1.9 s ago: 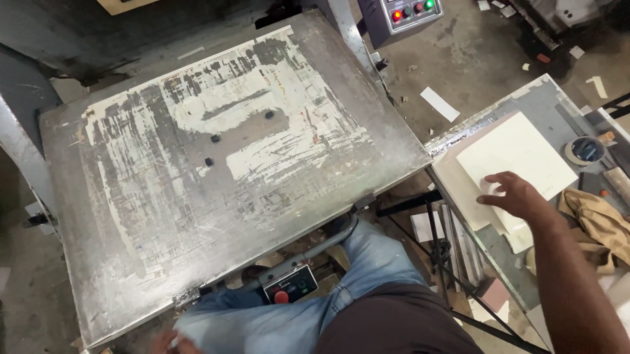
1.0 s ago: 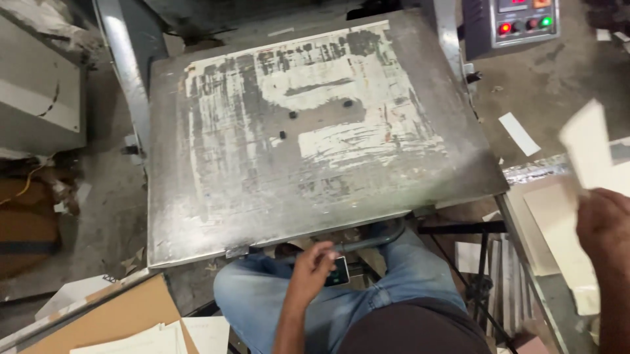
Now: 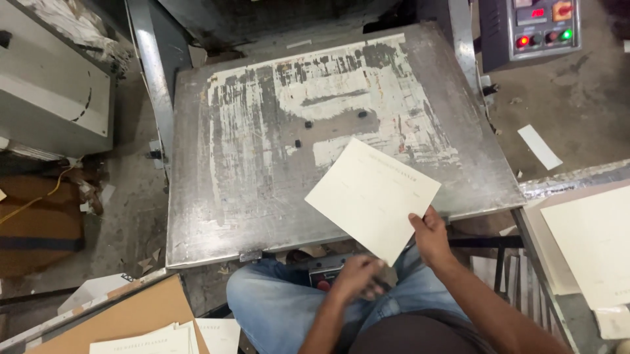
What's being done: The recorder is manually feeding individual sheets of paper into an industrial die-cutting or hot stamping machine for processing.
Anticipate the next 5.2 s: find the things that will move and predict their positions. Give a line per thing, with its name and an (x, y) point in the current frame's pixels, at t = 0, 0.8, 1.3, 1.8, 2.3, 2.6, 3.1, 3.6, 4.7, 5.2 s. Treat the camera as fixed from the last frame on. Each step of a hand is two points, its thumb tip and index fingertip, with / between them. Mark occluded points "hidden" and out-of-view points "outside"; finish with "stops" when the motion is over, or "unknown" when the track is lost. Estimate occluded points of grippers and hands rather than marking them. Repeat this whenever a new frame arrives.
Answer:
cream planner sheet: (373, 200) (359, 181) (357, 176) (354, 178) (369, 168) (354, 170) (345, 163) (344, 163) (342, 163) (317, 68)
left hand: (372, 253)/(374, 254) (314, 199)/(310, 185) (312, 200)/(312, 191) (309, 196)/(306, 187) (336, 219)/(324, 207) (329, 218)/(319, 205) (318, 213)/(308, 196) (314, 215)/(303, 202) (352, 287)/(346, 279) (349, 272)/(348, 261)
right hand: (410, 214)/(408, 203) (405, 183)/(403, 171) (411, 178)/(412, 156) (420, 165)/(416, 157) (417, 189)/(413, 187) (400, 193)/(399, 190) (384, 202)/(386, 181) (382, 202)/(385, 180) (373, 199)/(388, 178) (362, 117)/(370, 96)

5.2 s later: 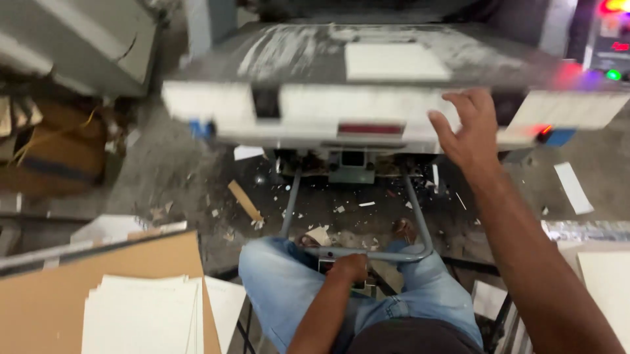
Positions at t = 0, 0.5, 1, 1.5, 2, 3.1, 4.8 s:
cream planner sheet: (396, 62) (396, 62) (396, 62) (396, 62) (396, 62) (376, 189) (145, 302)
left hand: (363, 274)/(363, 263) (367, 263)/(362, 262) (364, 270)/(362, 264) (368, 259)/(370, 250) (349, 231)/(346, 203) (334, 220)/(328, 212) (193, 313)/(184, 306)
right hand: (428, 122)/(443, 102) (402, 277)/(396, 266) (388, 277)/(383, 261) (396, 267)/(390, 253) (436, 216)/(438, 203) (425, 219)/(420, 212) (572, 316)/outside

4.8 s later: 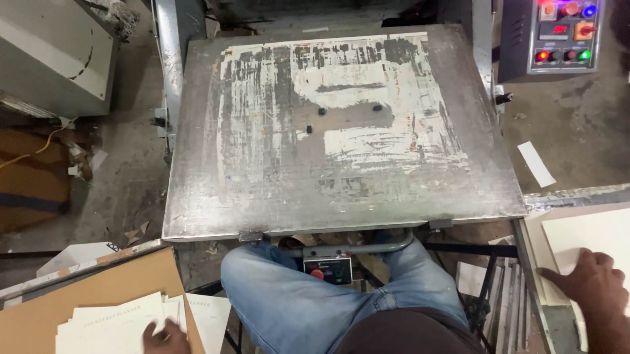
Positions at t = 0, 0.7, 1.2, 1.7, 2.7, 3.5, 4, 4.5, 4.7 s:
cream planner sheet: (118, 332) (134, 326) stops
cream planner sheet: (596, 246) (617, 253) (613, 250) outside (410, 197) (379, 182) stops
left hand: (177, 334)/(166, 329) (353, 252)/(351, 238) (357, 259)/(354, 245) (358, 256)/(360, 246) unknown
right hand: (540, 274)/(588, 263) (570, 268)/(588, 258) (568, 271)/(583, 264) (626, 242)/(627, 243) (408, 209)/(431, 196) (414, 187)/(411, 173) (411, 184)/(412, 167) (421, 178)/(423, 158) (429, 174)/(428, 159)

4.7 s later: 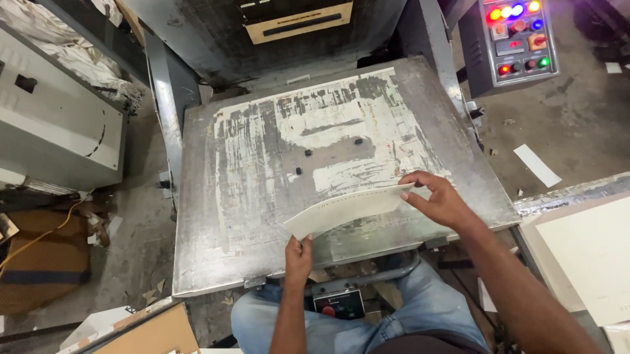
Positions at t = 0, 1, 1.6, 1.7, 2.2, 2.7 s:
cream planner sheet: (348, 209) (358, 197) (346, 192) stops
left hand: (310, 235)/(311, 227) (340, 245)/(327, 234) (322, 239)/(313, 223) (322, 239)/(313, 223) (318, 245)/(308, 231) (357, 304)/(357, 298)
right hand: (404, 195)/(402, 181) (403, 215)/(399, 215) (385, 229)/(387, 205) (384, 229)/(386, 205) stops

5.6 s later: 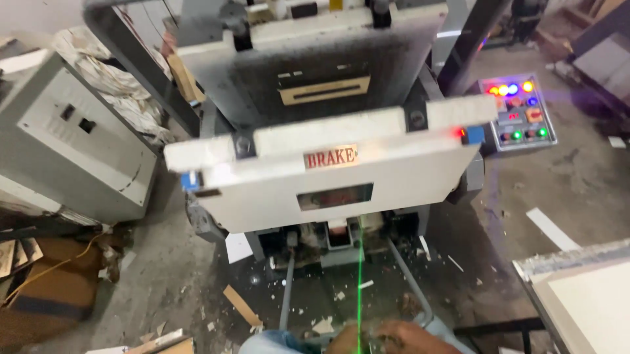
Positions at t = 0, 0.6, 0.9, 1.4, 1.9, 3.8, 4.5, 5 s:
cream planner sheet: hidden (354, 243) (353, 246) (355, 246) (326, 265) hidden hidden outside
cream planner sheet: (596, 310) (596, 310) (596, 310) (596, 310) (596, 310) outside outside (423, 243)
right hand: (384, 349)/(374, 339) (403, 286)/(402, 275) (402, 269)/(402, 273) (393, 265)/(391, 266) (386, 279)/(380, 274) (583, 348)/(598, 326) (611, 342)/(620, 335) (456, 292)/(449, 282)

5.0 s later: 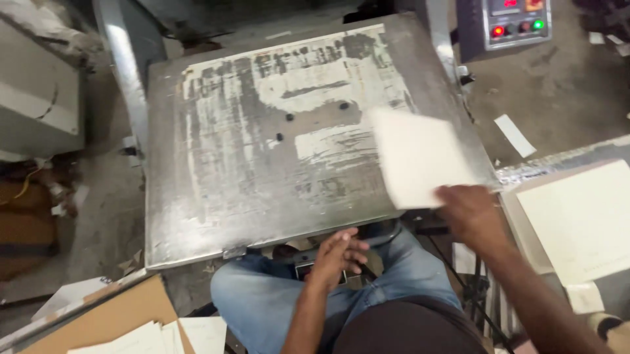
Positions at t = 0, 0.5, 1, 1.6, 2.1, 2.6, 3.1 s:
cream planner sheet: (421, 159) (333, 203) (345, 174) (340, 170) (345, 173) (345, 154) (324, 162)
left hand: (346, 235)/(356, 231) (341, 239)/(352, 237) (305, 190)/(280, 167) (294, 194)/(292, 185) (293, 200)/(293, 193) (268, 172)/(255, 151) (306, 215)/(300, 203)
right hand: (441, 202)/(434, 193) (399, 225)/(404, 211) (397, 181)/(391, 169) (388, 176)/(385, 162) (403, 164)/(398, 151) (412, 171)/(409, 165) (380, 190)/(378, 187)

